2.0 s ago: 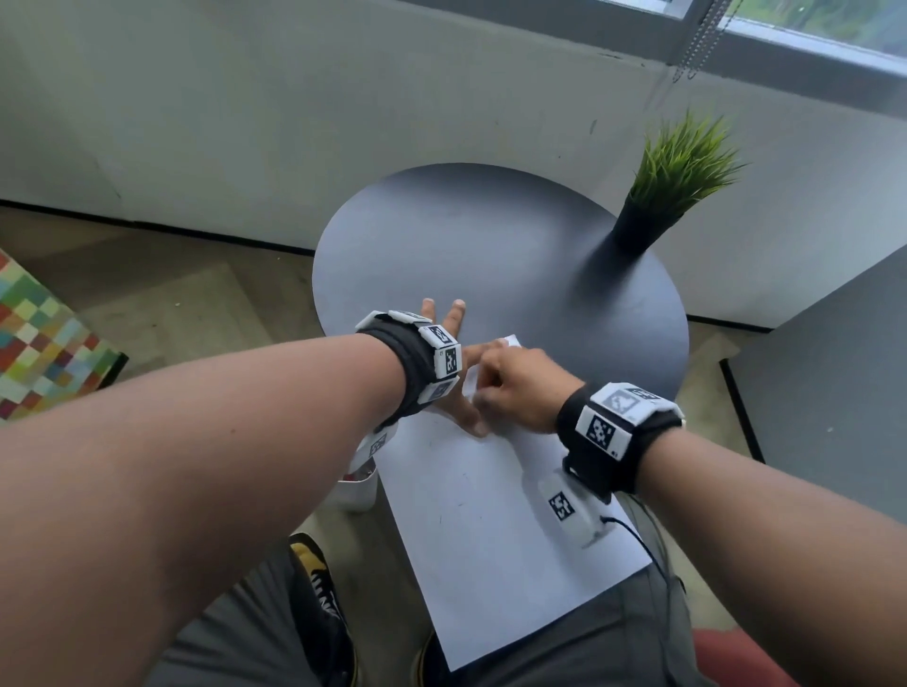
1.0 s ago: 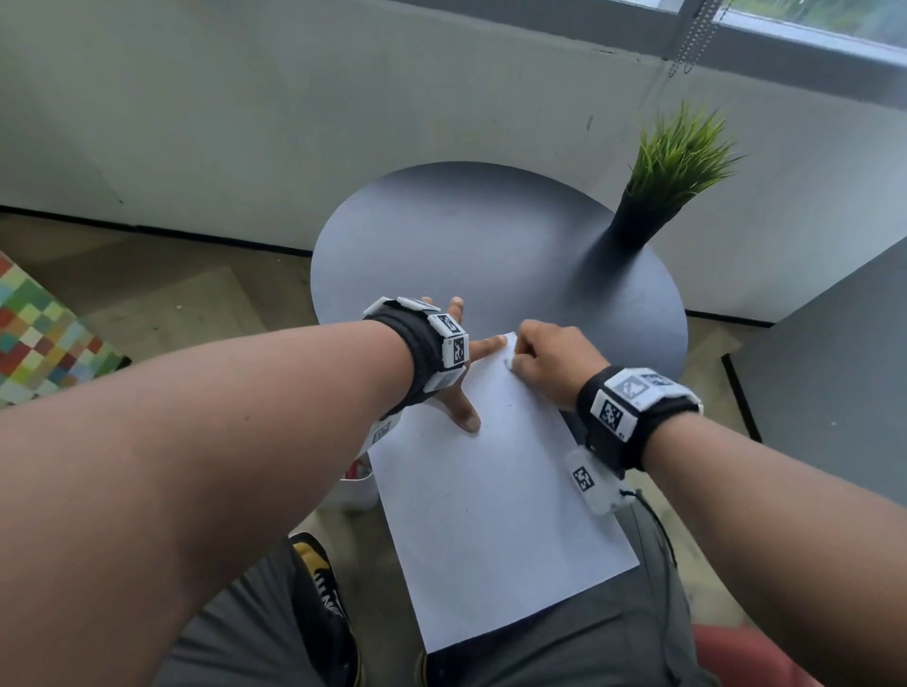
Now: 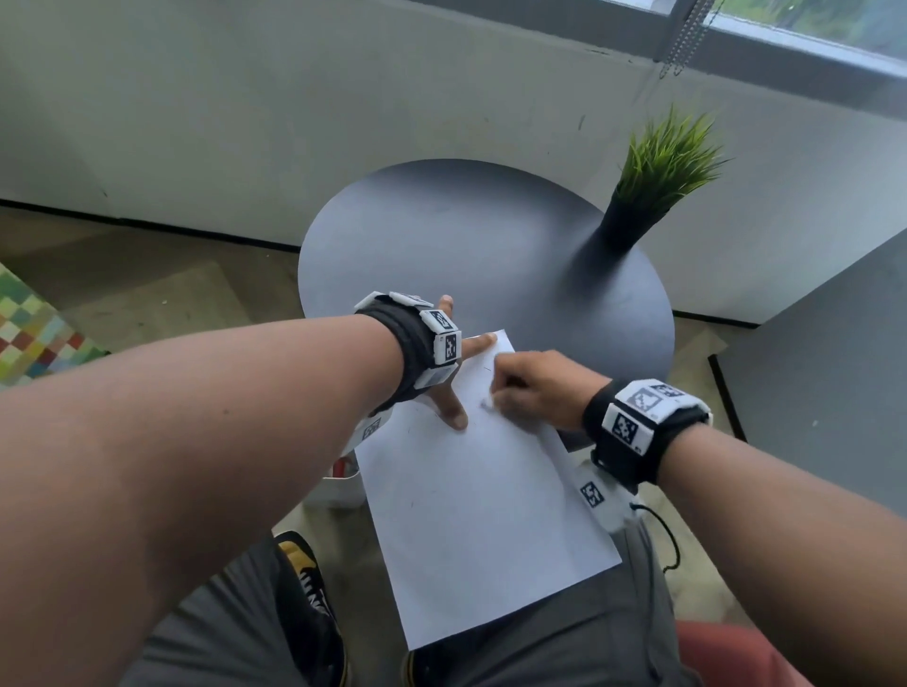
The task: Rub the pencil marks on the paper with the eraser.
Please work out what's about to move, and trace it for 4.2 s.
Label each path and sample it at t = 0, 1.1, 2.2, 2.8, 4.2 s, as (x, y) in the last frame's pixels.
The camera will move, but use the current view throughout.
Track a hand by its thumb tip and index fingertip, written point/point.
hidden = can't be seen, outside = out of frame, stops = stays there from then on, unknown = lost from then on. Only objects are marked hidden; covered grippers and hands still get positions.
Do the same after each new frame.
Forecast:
white sheet of paper: (478, 486) (497, 476) (538, 436) (533, 433) (542, 436)
small white eraser: (488, 404) (488, 405) hidden hidden (481, 355)
left hand: (473, 429)/(501, 327) (489, 425)/(489, 320) (468, 422)/(476, 326) (468, 426)/(477, 324) (456, 427)/(476, 332)
right hand: (499, 401)/(506, 400) (493, 399)/(497, 395) (466, 360)/(475, 356) (480, 342)/(488, 342) (489, 355)/(495, 353)

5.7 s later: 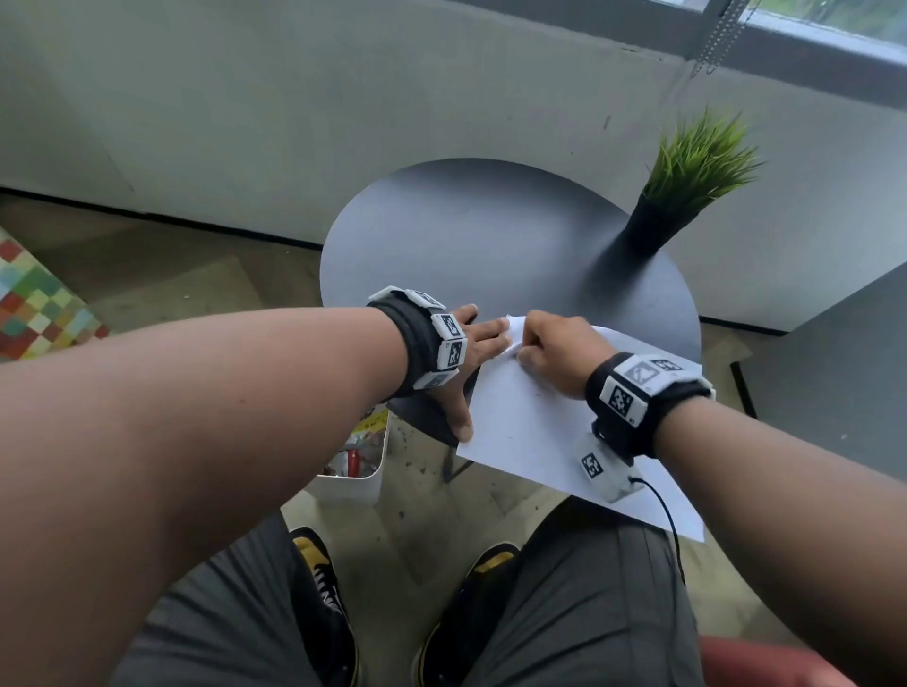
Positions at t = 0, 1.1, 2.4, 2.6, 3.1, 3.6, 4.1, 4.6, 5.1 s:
white sheet of paper: (574, 422) (571, 441) (569, 437) (570, 440) (575, 433) (577, 438) (572, 420) (592, 387) (576, 432)
small white eraser: (516, 350) hidden (526, 347) (522, 355) (513, 375) (514, 366) (515, 357) hidden hidden
left hand: (474, 445)/(504, 337) (473, 434)/(514, 333) stops
right hand: (524, 351)/(531, 351) (515, 386)/(510, 380) (532, 344)/(538, 344) (512, 388)/(521, 385) (517, 371)/(525, 369) (492, 401)/(497, 396) (522, 351)/(530, 351) (490, 405)/(497, 402) (505, 392)/(518, 388)

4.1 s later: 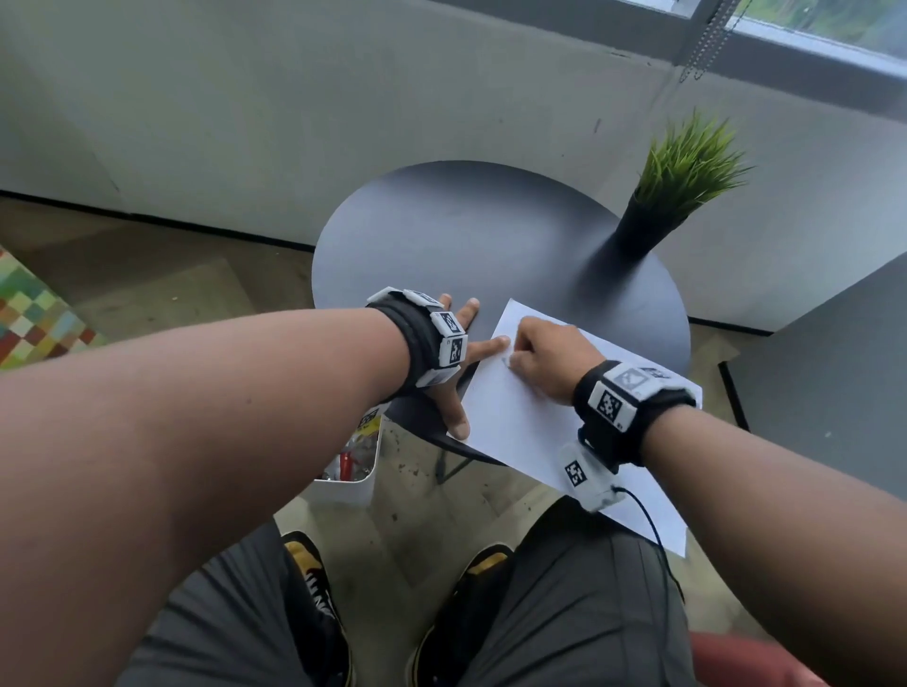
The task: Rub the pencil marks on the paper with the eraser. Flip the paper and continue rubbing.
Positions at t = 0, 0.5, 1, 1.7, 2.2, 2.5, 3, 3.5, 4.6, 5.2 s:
white sheet of paper: (564, 422) (584, 390) (568, 435) (542, 423) (468, 439) (457, 377) (498, 200) (494, 257) (483, 405) (478, 426)
small white eraser: (507, 360) hidden hidden (558, 365) (509, 379) (587, 368) (612, 370) hidden hidden hidden
left hand: (468, 438)/(510, 334) (464, 437)/(510, 334) (463, 437)/(511, 334) (423, 398)/(434, 320) (396, 422)/(397, 433) (374, 331)/(385, 333) (402, 191)/(414, 181) (398, 255)/(393, 229) (457, 408)/(455, 341) (456, 438)/(447, 331)
right hand: (515, 354)/(522, 354) (483, 408)/(490, 405) (499, 395)/(511, 391) (562, 367)/(576, 371) (511, 378)/(524, 382) (584, 351)/(590, 334) (594, 245)/(582, 261) (575, 289)/(569, 300) (570, 335)/(567, 347) (448, 384)/(450, 381)

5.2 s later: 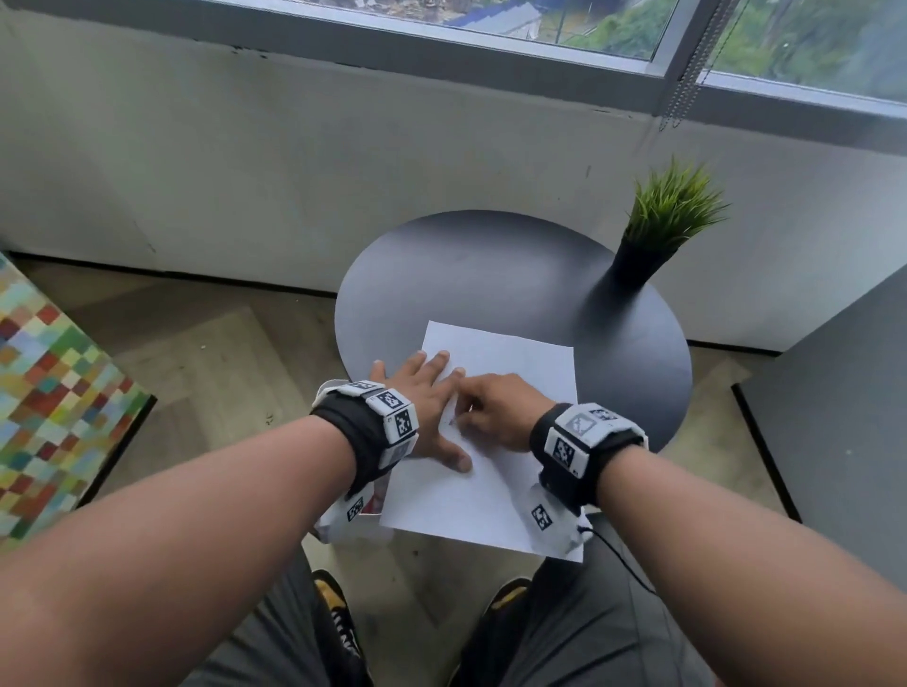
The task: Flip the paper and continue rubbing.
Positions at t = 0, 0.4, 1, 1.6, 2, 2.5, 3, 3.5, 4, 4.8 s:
white sheet of paper: (492, 453) (490, 441) (485, 432) (486, 433) (490, 422) (492, 412) (494, 416) (540, 445) (557, 440) (554, 438)
small white eraser: hidden hidden hidden hidden hidden (489, 473) (529, 415) (509, 402) (507, 401) (506, 390)
left hand: (472, 465)/(459, 366) (473, 466)/(465, 367) (474, 471)/(484, 378) (471, 473)/(483, 376) (471, 463)/(481, 365) (475, 464)/(479, 363) (478, 463)/(479, 365) (513, 442)/(505, 410) (495, 460)/(480, 369) (487, 466)/(484, 360)
right hand: (462, 415)/(464, 412) (485, 406)/(489, 402) (484, 448)/(485, 445) (506, 422)/(515, 421) (517, 415)/(525, 413) (497, 467)/(505, 463) (533, 411)/(542, 408) (510, 395)/(518, 393) stops

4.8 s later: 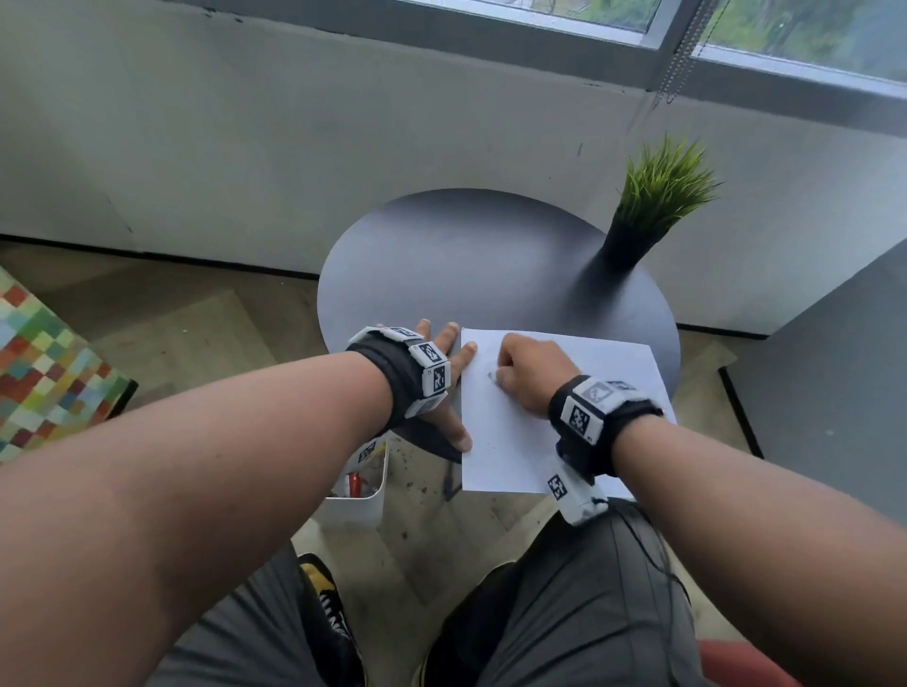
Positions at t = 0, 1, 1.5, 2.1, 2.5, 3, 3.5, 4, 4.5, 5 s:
white sheet of paper: (541, 421) (547, 430) (551, 420) (538, 428) (531, 434) (508, 447) (502, 424) stops
small white eraser: (493, 373) (497, 389) (510, 386) (526, 382) (527, 388) (519, 383) (511, 378) (503, 372) (503, 400) (502, 431)
left hand: (474, 448)/(472, 342) (463, 450)/(478, 354) (457, 449)/(477, 353) (443, 444)/(474, 351) (431, 440)/(471, 348) (473, 462)/(476, 360) (460, 448)/(473, 345) (456, 442)/(481, 347) (455, 445)/(490, 354) (454, 444)/(493, 357)
right hand: (497, 372)/(503, 370) (503, 384)/(505, 381) (476, 414)/(477, 410) (530, 379)/(536, 380) (528, 387)/(537, 387) (492, 395)/(496, 394) (485, 434)/(489, 432) (506, 369)/(514, 370) (480, 421)/(482, 417) (506, 428)/(512, 427)

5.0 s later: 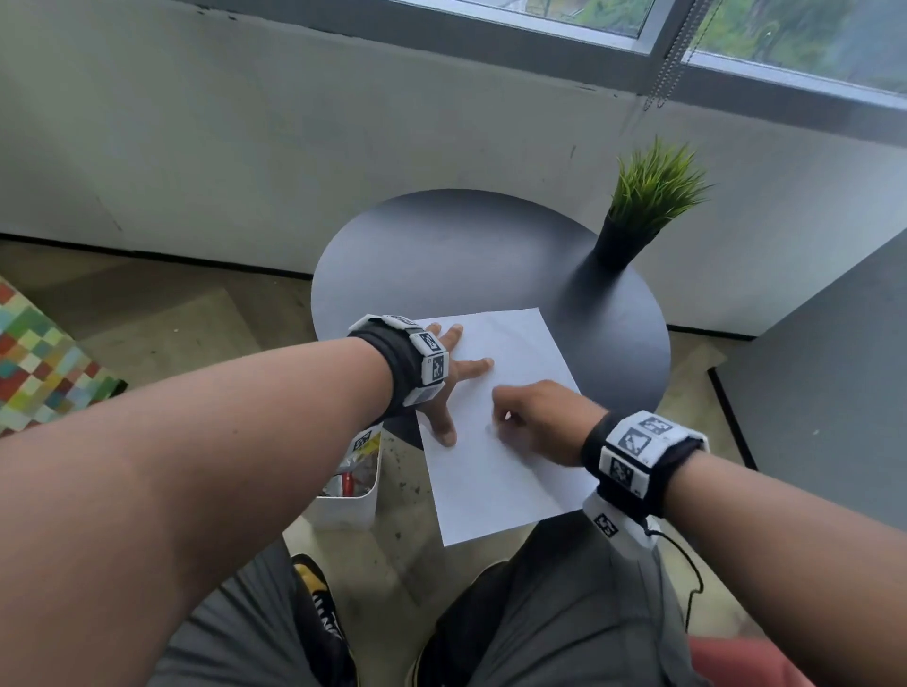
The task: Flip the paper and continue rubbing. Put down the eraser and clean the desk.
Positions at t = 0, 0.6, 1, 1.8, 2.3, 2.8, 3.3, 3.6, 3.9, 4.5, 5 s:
white sheet of paper: (492, 418) (488, 412) (487, 407) (484, 406) (483, 408) (455, 421) (498, 302) (503, 277) (495, 292) (491, 222) (457, 224)
small white eraser: (496, 428) hidden hidden hidden (598, 371) (608, 372) (608, 372) (608, 372) hidden hidden hidden
left hand: (448, 443)/(487, 356) (458, 450)/(480, 346) (457, 448)/(484, 347) (457, 447)/(493, 352) (446, 426)/(461, 368) (397, 371)/(382, 393) (405, 272)/(424, 271) (409, 279)/(421, 285) (409, 319)/(412, 328) (432, 316)/(464, 254) (426, 292)/(437, 271)
right hand: (500, 426)/(506, 425) (512, 393)/(522, 392) (508, 404)/(517, 401) (498, 434)/(508, 430) (586, 376)/(588, 354) (534, 448)/(517, 410) (584, 331)/(598, 338) (591, 311)/(591, 326) (574, 332)/(580, 348) (533, 283)/(534, 281) (537, 312)/(552, 310)

